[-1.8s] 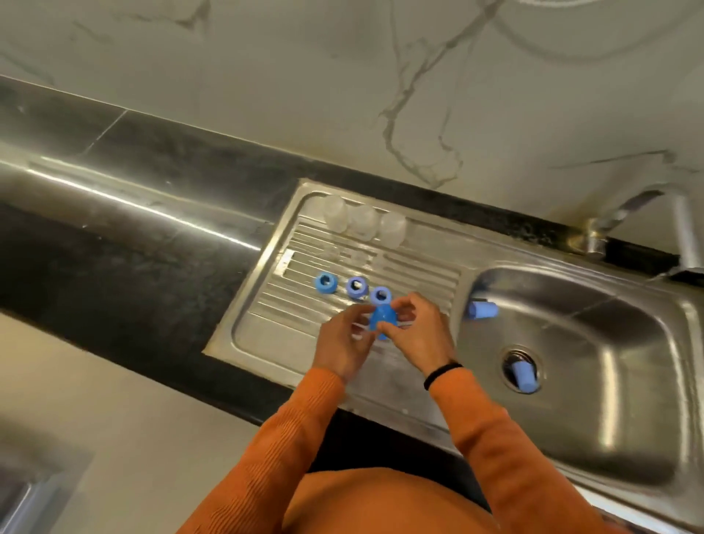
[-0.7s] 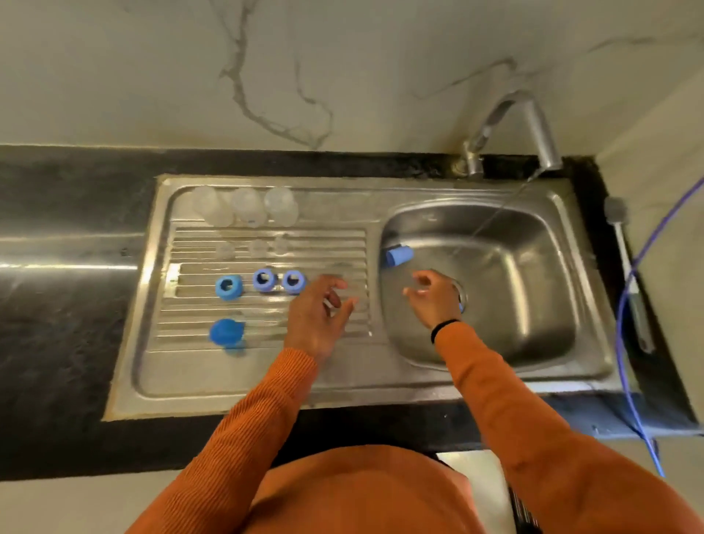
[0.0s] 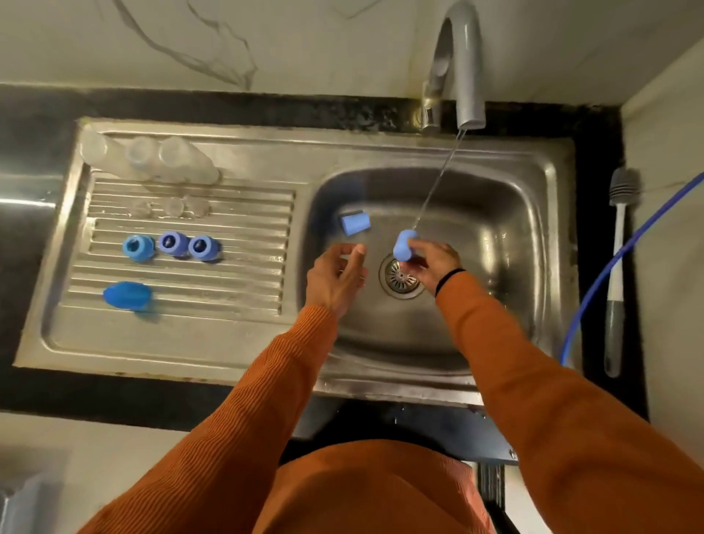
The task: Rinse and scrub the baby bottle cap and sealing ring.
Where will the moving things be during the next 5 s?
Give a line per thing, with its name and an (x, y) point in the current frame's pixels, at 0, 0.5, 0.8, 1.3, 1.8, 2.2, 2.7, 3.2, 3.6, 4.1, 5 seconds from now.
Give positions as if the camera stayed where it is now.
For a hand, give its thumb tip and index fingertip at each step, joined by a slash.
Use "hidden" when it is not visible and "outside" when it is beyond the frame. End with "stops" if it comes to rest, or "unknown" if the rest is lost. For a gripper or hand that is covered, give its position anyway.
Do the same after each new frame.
light blue bottle cover: (405, 244) (435, 194) (434, 179) (448, 191) (450, 195) (430, 223) (425, 192) (383, 198) (381, 201) (378, 194) (375, 209)
grey and white bottle brush: (616, 273) (616, 273) (616, 273) (616, 273) (616, 273) (616, 273) (619, 264) (455, 277) (401, 282) (379, 331) (452, 311)
left hand: (363, 246)/(360, 256) (442, 205)/(437, 177) (420, 174)/(431, 183) (447, 189)/(459, 198) (392, 204)/(403, 216) (421, 211)/(431, 226) (439, 185)/(420, 169) (374, 179)/(376, 198) (374, 178)/(375, 192) (362, 172)/(375, 184) (388, 193)/(385, 197)
right hand: (405, 246)/(411, 243) (446, 193)/(433, 191) (462, 189)/(460, 187) (459, 208)/(486, 172) (434, 204)/(453, 187) (428, 225)/(438, 211) (596, 263)/(619, 263) (468, 297)/(460, 277) (403, 285)/(393, 266) (371, 297)/(364, 271) (469, 360)/(474, 347)

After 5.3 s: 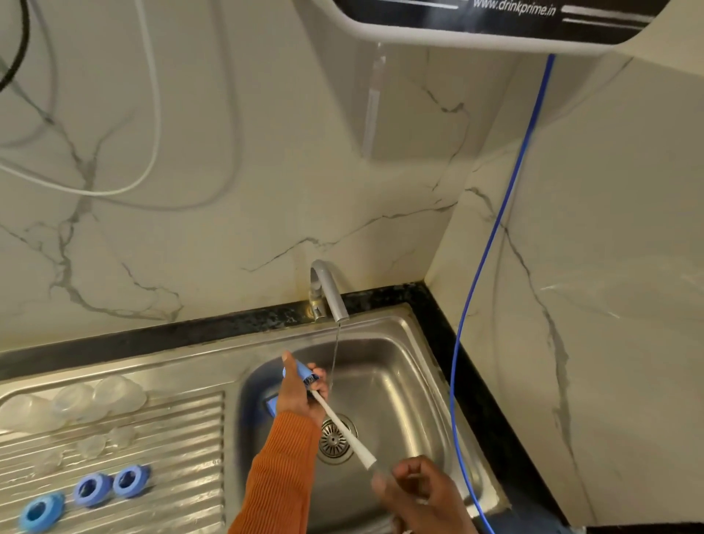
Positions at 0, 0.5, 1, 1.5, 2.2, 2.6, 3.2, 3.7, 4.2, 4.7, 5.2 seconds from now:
light blue bottle cover: (301, 373) (289, 361) (322, 348) (332, 356) (336, 353) (334, 364) (319, 385) (223, 451) outside outside outside
grey and white bottle brush: (359, 446) (355, 435) (404, 438) (439, 353) (454, 358) stops
left hand: (291, 349)/(310, 364) (285, 342)/(300, 354) (332, 342)/(322, 334) (324, 341)/(325, 348) (328, 343)/(338, 355) (323, 354)/(332, 363) (326, 395)/(319, 371) (232, 459)/(218, 439) outside (187, 480)/(177, 460) (255, 420)/(253, 402)
right hand: (375, 479)/(394, 483) (382, 467)/(379, 457) (417, 467)/(417, 472) (444, 385)/(451, 374) (409, 382)/(412, 367) (323, 369)/(325, 369) (321, 374)/(309, 375) (224, 446)/(226, 456) outside (235, 412)/(229, 412) (278, 421)/(267, 405)

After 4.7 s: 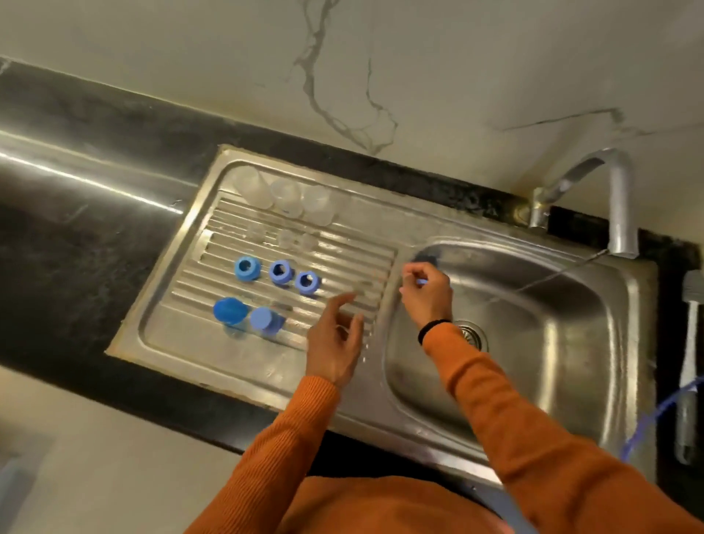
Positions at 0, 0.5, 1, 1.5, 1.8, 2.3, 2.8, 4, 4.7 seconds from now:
light blue bottle cover: (422, 282) (421, 291) (528, 271) (576, 270) (550, 259) (544, 284) (482, 283) (516, 278) (508, 282)
grey and white bottle brush: (689, 366) (689, 366) (689, 366) (689, 366) (689, 366) (694, 368) (578, 403) (568, 404) (564, 392)
left hand: (358, 316)/(355, 295) (422, 297)/(425, 278) (502, 268)/(516, 289) (552, 259)/(570, 271) (575, 244)/(558, 243) (564, 293)/(556, 267) (489, 266)/(486, 282) (527, 265)/(519, 267) (526, 281)/(514, 267)
right hand: (407, 279)/(401, 274) (426, 303)/(419, 282) (519, 278)/(542, 261) (584, 256)/(553, 259) (582, 258)/(555, 262) (678, 371)/(702, 368) (573, 410)/(578, 389) (562, 372)/(564, 350) (558, 382)/(560, 358)

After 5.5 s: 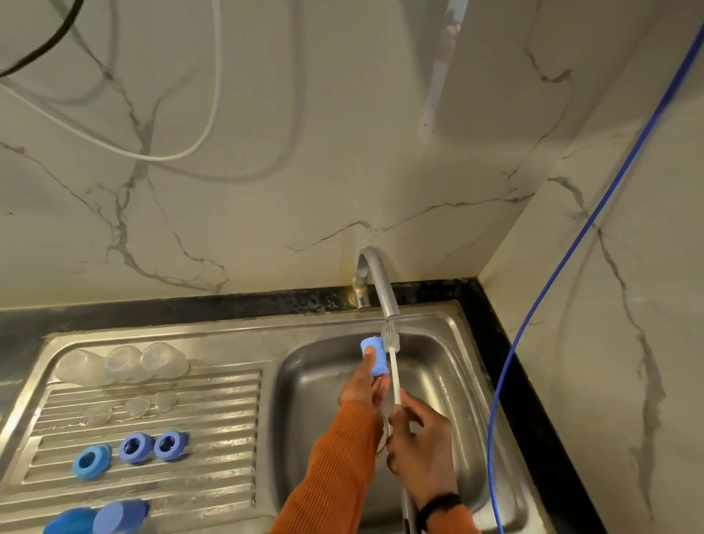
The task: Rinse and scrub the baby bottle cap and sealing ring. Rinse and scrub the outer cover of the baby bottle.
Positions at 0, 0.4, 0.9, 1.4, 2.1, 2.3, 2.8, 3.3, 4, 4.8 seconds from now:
light blue bottle cover: (375, 356) (379, 332) (376, 332) (380, 355) (374, 362) (374, 380) (297, 429) (162, 498) stops
grey and white bottle brush: (400, 424) (438, 394) (511, 375) (517, 386) (517, 386) (517, 386) (517, 386) (515, 387) (514, 387) (395, 421)
left hand: (375, 351)/(382, 371) (378, 329)/(381, 341) (371, 328)/(384, 332) (368, 346)/(380, 356) (373, 380)/(356, 363) (381, 398)/(376, 368) (304, 441)/(288, 431) (157, 527)/(145, 488) (343, 442)/(333, 426) (374, 338)/(380, 348)
right hand: (397, 409)/(389, 387) (435, 392)/(435, 376) (498, 399)/(510, 375) (413, 381)/(427, 354) (384, 350)/(375, 356) (383, 371)/(370, 373) (306, 451)/(300, 429) (157, 520)/(153, 501) (479, 394)/(499, 368) (393, 432)/(388, 423)

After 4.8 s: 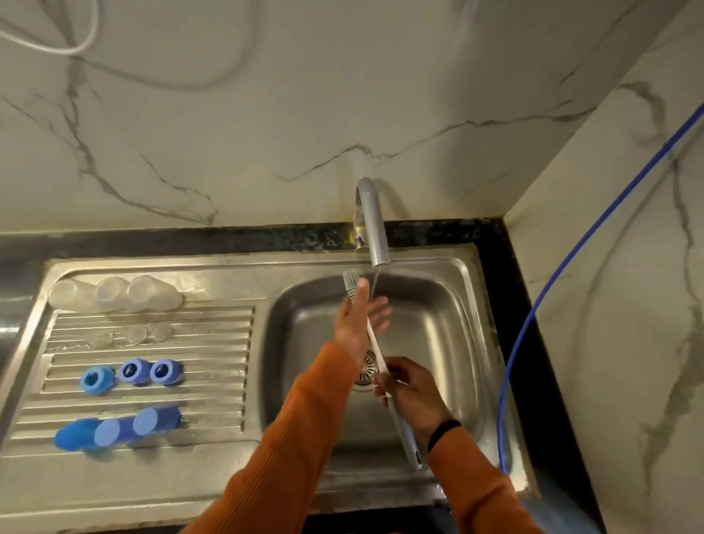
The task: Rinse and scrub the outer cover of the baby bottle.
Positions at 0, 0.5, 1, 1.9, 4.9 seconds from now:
grey and white bottle brush: (383, 369) (387, 349) (360, 301) (508, 319) (509, 305)
left hand: (367, 284)/(375, 293) (382, 271)/(386, 279) (295, 242)/(327, 276) (365, 296)/(373, 298) (349, 261)/(352, 257)
right hand: (379, 380)/(375, 371) (381, 355)/(383, 353) (362, 309)/(360, 305) (526, 339)/(533, 329) (373, 296)/(369, 294)

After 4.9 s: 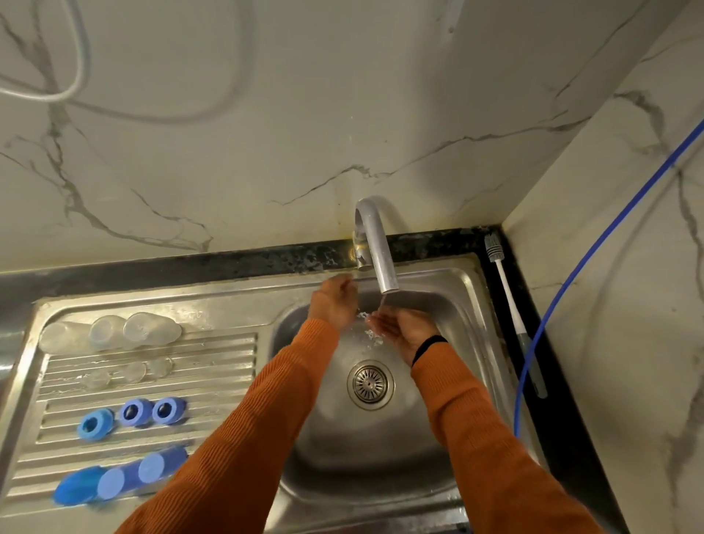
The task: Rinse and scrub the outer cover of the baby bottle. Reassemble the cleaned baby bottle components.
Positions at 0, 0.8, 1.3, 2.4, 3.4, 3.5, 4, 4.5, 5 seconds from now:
clear baby bottle: (152, 329) (152, 329) (152, 329) (152, 329) (249, 358) (284, 366) (404, 418) (392, 402) (375, 408)
left hand: (353, 282)/(355, 277) (367, 318)/(369, 332) (352, 440)/(360, 437) (200, 409)/(195, 399) (201, 386)/(200, 369) (252, 396)/(252, 380) (315, 405)/(312, 396) (335, 419)/(334, 421) (304, 445)/(309, 449)
right hand: (379, 317)/(375, 315) (391, 337)/(378, 328) (403, 423)/(401, 430) (232, 416)/(231, 389) (229, 386)/(261, 352) (263, 404)/(307, 363) (387, 431)/(410, 406) (381, 417)/(397, 390) (360, 428)/(380, 403)

